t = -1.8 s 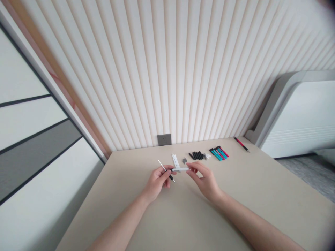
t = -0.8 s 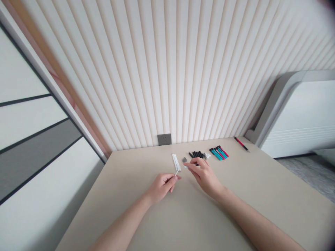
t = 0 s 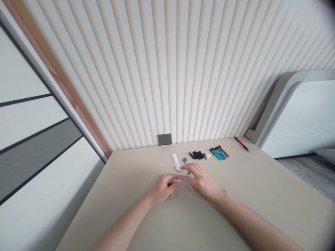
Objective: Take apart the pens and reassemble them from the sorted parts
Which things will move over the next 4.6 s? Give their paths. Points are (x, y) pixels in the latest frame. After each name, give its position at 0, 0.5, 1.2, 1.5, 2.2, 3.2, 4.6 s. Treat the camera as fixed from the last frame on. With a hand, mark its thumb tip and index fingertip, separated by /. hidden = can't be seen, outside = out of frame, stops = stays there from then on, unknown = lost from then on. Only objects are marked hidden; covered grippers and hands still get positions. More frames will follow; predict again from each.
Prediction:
white pen barrel with black clip: (185, 176) (181, 178) (177, 166) (164, 163) (164, 172) (165, 176) (171, 170)
black pen grip with refill: (173, 182) (173, 185) (171, 183) (172, 178) (178, 175) (179, 178) (184, 170)
left hand: (181, 183)/(183, 184) (182, 186)/(182, 188) (176, 175)/(176, 180) (172, 170)/(172, 173) (173, 175)/(177, 173) (175, 180)/(178, 176) (168, 172)/(168, 171)
right hand: (188, 179)/(177, 177) (188, 174)/(181, 168) (188, 174)/(184, 164) (179, 187)/(174, 177) (184, 177)/(181, 175) (183, 178)/(182, 188) (189, 170)/(187, 173)

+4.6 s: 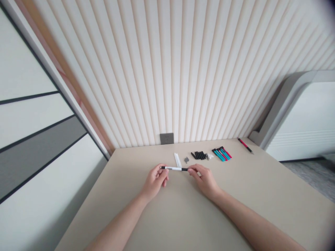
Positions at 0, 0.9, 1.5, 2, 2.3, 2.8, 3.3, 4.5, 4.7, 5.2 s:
white pen barrel with black clip: (173, 169) (174, 173) (175, 173) (175, 174) (177, 175) (174, 171) (174, 171) (172, 167) (191, 145) (238, 145)
black pen grip with refill: (185, 169) (187, 173) (188, 172) (187, 174) (188, 172) (186, 172) (186, 173) (185, 170) (203, 150) (243, 150)
right hand: (190, 169)/(188, 173) (191, 171)/(192, 181) (191, 171)/(190, 177) (191, 172)/(189, 177) (191, 171)/(189, 175) (189, 174)/(185, 171) (189, 175)/(184, 173) (190, 172)/(186, 170) (208, 154)/(205, 154) (245, 152)/(244, 156)

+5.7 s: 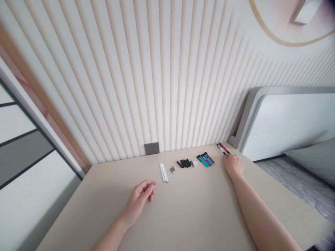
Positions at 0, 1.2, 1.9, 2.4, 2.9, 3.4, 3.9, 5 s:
right hand: (226, 156)/(227, 158) (229, 156)/(229, 158) (231, 157)/(232, 159) (231, 157)/(231, 158) (222, 154)/(221, 152) (183, 167)/(183, 167) (182, 168)/(183, 167) (166, 185)/(162, 184)

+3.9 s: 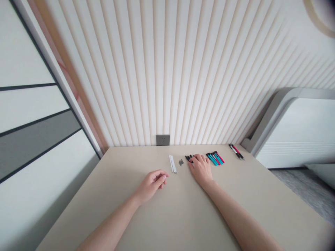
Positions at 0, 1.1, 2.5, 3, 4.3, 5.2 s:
black pen grip section: hidden (167, 170) (166, 176) (165, 176) (169, 181) (169, 182)
small metal spring: hidden hidden hidden (181, 165) (172, 177) hidden
left hand: (167, 176)/(169, 179) (165, 174)/(167, 170) (167, 176)/(168, 177) (167, 176)/(168, 176) (170, 185)/(172, 182) (170, 185)/(171, 184)
right hand: (190, 162)/(191, 162) (175, 175)/(171, 173) (179, 175)/(176, 175) (184, 169)/(181, 169) (177, 179)/(173, 178) (177, 178)/(173, 173)

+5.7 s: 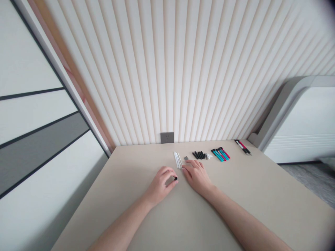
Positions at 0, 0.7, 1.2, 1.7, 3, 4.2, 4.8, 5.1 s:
white ink refill: (180, 160) (182, 158) (184, 161) (184, 161) (181, 167) (181, 171) (179, 171) (177, 170)
right hand: (185, 169)/(182, 168) (185, 166)/(183, 167) (192, 164)/(188, 160) (192, 164)/(191, 168) (182, 172)/(178, 171) (180, 174)/(179, 177) (187, 166)/(183, 164) (211, 153)/(207, 151)

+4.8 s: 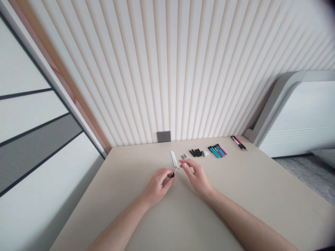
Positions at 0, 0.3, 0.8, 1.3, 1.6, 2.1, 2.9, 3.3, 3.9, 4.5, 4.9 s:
black pen grip section: (172, 176) (172, 175) (171, 174) (168, 172) (168, 175) hidden hidden (164, 178) (165, 177) (166, 177) (169, 177)
white ink refill: (176, 170) (173, 169) (173, 169) (167, 162) (162, 161) (162, 160) (162, 160) (160, 160) (161, 161) (161, 161) (165, 164)
teal pen barrel with black clip: (214, 152) (213, 152) (213, 151) (198, 147) (178, 165) (175, 170) (177, 168) (175, 166) (176, 166) (172, 166) (175, 174)
small white clicker piece: hidden hidden hidden hidden hidden hidden (206, 155) (191, 155) (184, 163) hidden hidden
left hand: (173, 179)/(175, 176) (172, 179)/(174, 176) (171, 177)/(172, 170) (167, 174)/(169, 161) (168, 173)/(172, 169) (169, 172)/(171, 171) (168, 171)/(170, 171) (167, 170)/(168, 171) (168, 171)/(169, 171) (167, 172)/(169, 169) (169, 176)/(174, 173)
right hand: (184, 164)/(179, 162) (207, 151)/(204, 148) (215, 154)/(214, 154) (199, 151)/(196, 149) (185, 170)/(179, 167) (186, 167)/(180, 163) (208, 155)/(208, 157) (196, 155)/(194, 156) (187, 164)/(184, 161) (181, 172)/(176, 168) (170, 181)/(165, 180)

